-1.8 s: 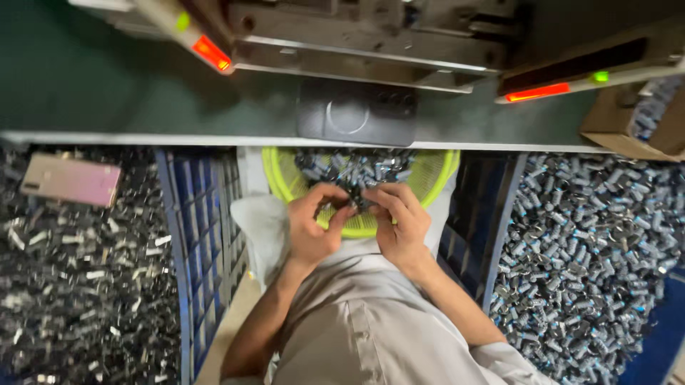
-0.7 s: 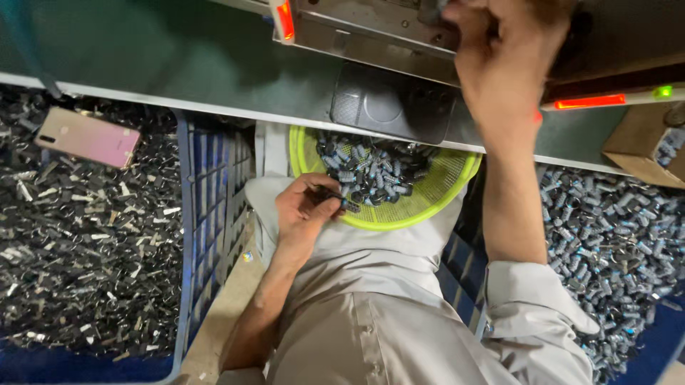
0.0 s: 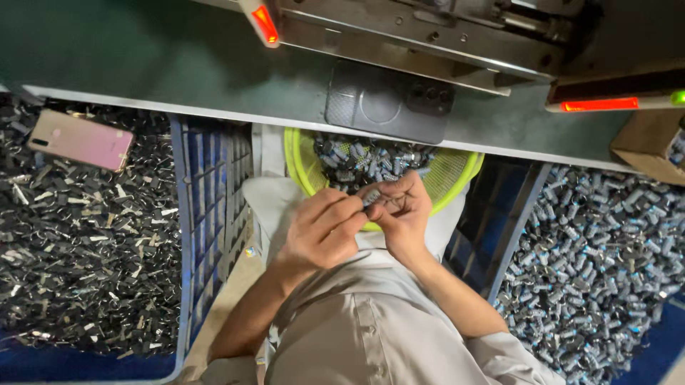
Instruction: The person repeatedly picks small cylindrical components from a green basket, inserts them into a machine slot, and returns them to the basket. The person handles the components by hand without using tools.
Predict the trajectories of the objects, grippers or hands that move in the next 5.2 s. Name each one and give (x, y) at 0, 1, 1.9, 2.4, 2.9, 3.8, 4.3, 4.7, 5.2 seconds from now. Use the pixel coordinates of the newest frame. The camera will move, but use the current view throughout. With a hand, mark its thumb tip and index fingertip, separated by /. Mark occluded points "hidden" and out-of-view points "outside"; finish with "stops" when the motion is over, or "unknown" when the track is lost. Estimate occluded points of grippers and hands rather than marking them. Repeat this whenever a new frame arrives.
small grey-blue cylindrical component: hidden hidden (389, 197) (442, 145) hidden hidden hidden hidden hidden
small grey-blue cylindrical component: hidden hidden hidden hidden hidden (368, 181) (472, 93) hidden hidden
left hand: (356, 224)/(360, 220) (369, 154)/(368, 149) (380, 200)/(377, 188) (366, 202)/(369, 196) (351, 195)/(358, 206) (353, 197)/(350, 185) (180, 284)/(225, 276) (346, 208)/(350, 202) (351, 148)/(365, 131)
right hand: (374, 200)/(388, 190) (469, 37)/(455, 23) (406, 191)/(414, 188) (445, 138)/(472, 141) unknown

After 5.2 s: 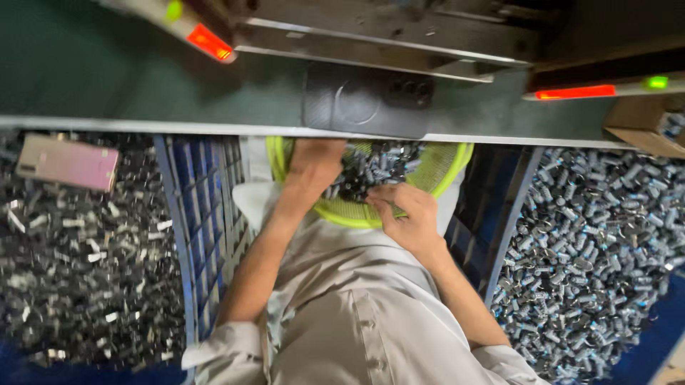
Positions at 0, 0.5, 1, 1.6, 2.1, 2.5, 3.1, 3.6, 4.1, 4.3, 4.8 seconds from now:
small grey-blue cylindrical component: hidden (361, 194) (452, 68) outside hidden hidden hidden hidden hidden hidden hidden
small grey-blue cylindrical component: hidden hidden hidden hidden (345, 188) (441, 136) hidden hidden hidden hidden hidden
small grey-blue cylindrical component: hidden hidden hidden hidden hidden hidden hidden hidden (350, 180) (359, 184) (392, 171)
left hand: (337, 149)/(349, 130) (345, 203)/(342, 192) (328, 192)/(329, 184) (311, 202)/(312, 204) (327, 205)/(326, 197) (251, 294)/(247, 282) (337, 180)/(325, 170) (344, 175)/(340, 159) (342, 187)/(334, 173) (349, 195)/(341, 179) (331, 217)/(329, 209)
right hand: (374, 192)/(374, 189) (367, 195)/(381, 188) (455, 66)/(478, 65) (352, 188)/(349, 166) (349, 189)/(364, 177) (415, 123)/(440, 128) unknown

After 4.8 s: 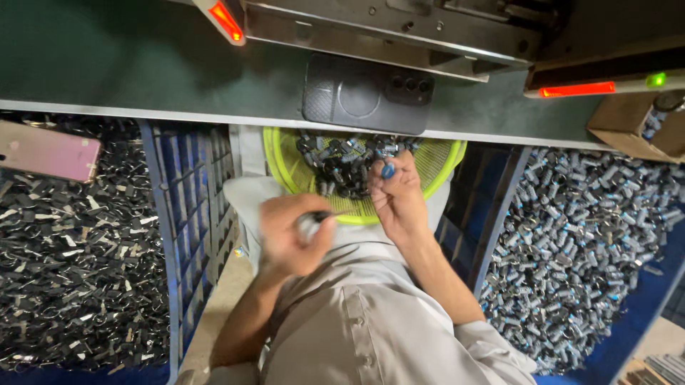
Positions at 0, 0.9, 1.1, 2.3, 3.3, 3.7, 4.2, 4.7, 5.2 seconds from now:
small grey-blue cylindrical component: (387, 170) outside outside hidden hidden hidden hidden hidden hidden
small grey-blue cylindrical component: hidden hidden hidden hidden (356, 172) (445, 46) outside outside outside
left hand: (331, 214)/(328, 205) (353, 149)/(347, 148) (351, 168)/(350, 156) (329, 194)/(336, 192) (326, 201)/(333, 198) (312, 238)/(315, 229) (360, 164)/(359, 154) (371, 151)/(366, 140) (374, 160)/(373, 144)
right hand: (380, 175)/(394, 165) (442, 38)/(425, 22) (398, 167)/(393, 167) outside (356, 177)/(368, 164) (438, 48)/(458, 45) outside (404, 169)/(410, 165) (390, 168)/(384, 144)

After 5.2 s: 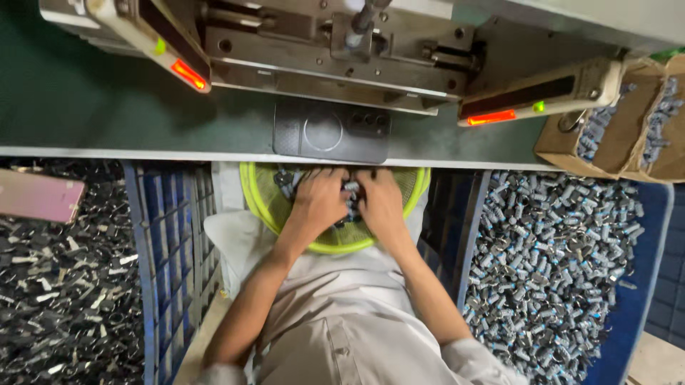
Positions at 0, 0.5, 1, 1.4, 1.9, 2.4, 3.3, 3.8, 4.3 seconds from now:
small grey-blue cylindrical component: hidden (368, 200) (366, 212) (363, 195) (358, 33) (353, 39) hidden hidden hidden
small grey-blue cylindrical component: hidden hidden hidden hidden hidden hidden (329, 223) (405, 88) hidden
left hand: (349, 193)/(347, 178) (357, 216)/(353, 210) (355, 218)/(349, 217) (278, 225)/(278, 221) (282, 235)/(289, 239) (283, 237)/(291, 236) (312, 238)/(312, 227) (289, 248)/(299, 230) (328, 200)/(329, 192)
right hand: (366, 200)/(359, 178) (352, 210)/(355, 191) (363, 216)/(380, 203) (356, 209)/(369, 185) (375, 32)/(370, 26) (387, 93)/(374, 77) (332, 225)/(344, 215) (398, 95)/(424, 87) (390, 97)/(374, 87)

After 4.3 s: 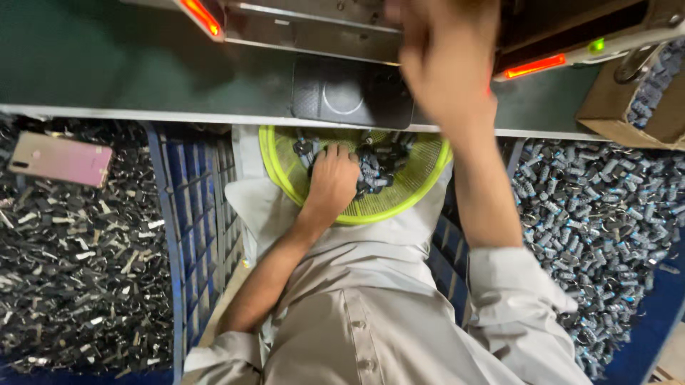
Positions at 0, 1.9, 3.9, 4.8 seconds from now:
left hand: (348, 173)/(349, 164) (282, 204)/(303, 215) (366, 161)/(381, 148) (363, 192)/(364, 189)

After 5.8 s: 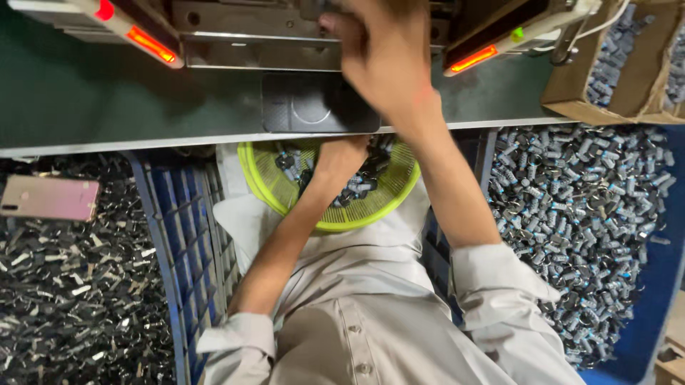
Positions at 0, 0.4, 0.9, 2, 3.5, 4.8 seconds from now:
left hand: (365, 140)/(368, 129) (321, 194)/(331, 182) (337, 197)/(333, 194) (268, 214)/(294, 216) (331, 159)/(329, 154) (261, 236)/(291, 223)
right hand: (337, 18)/(338, 5) (348, 195)/(349, 176) (359, 184)/(369, 173) (358, 87)/(340, 74) unknown

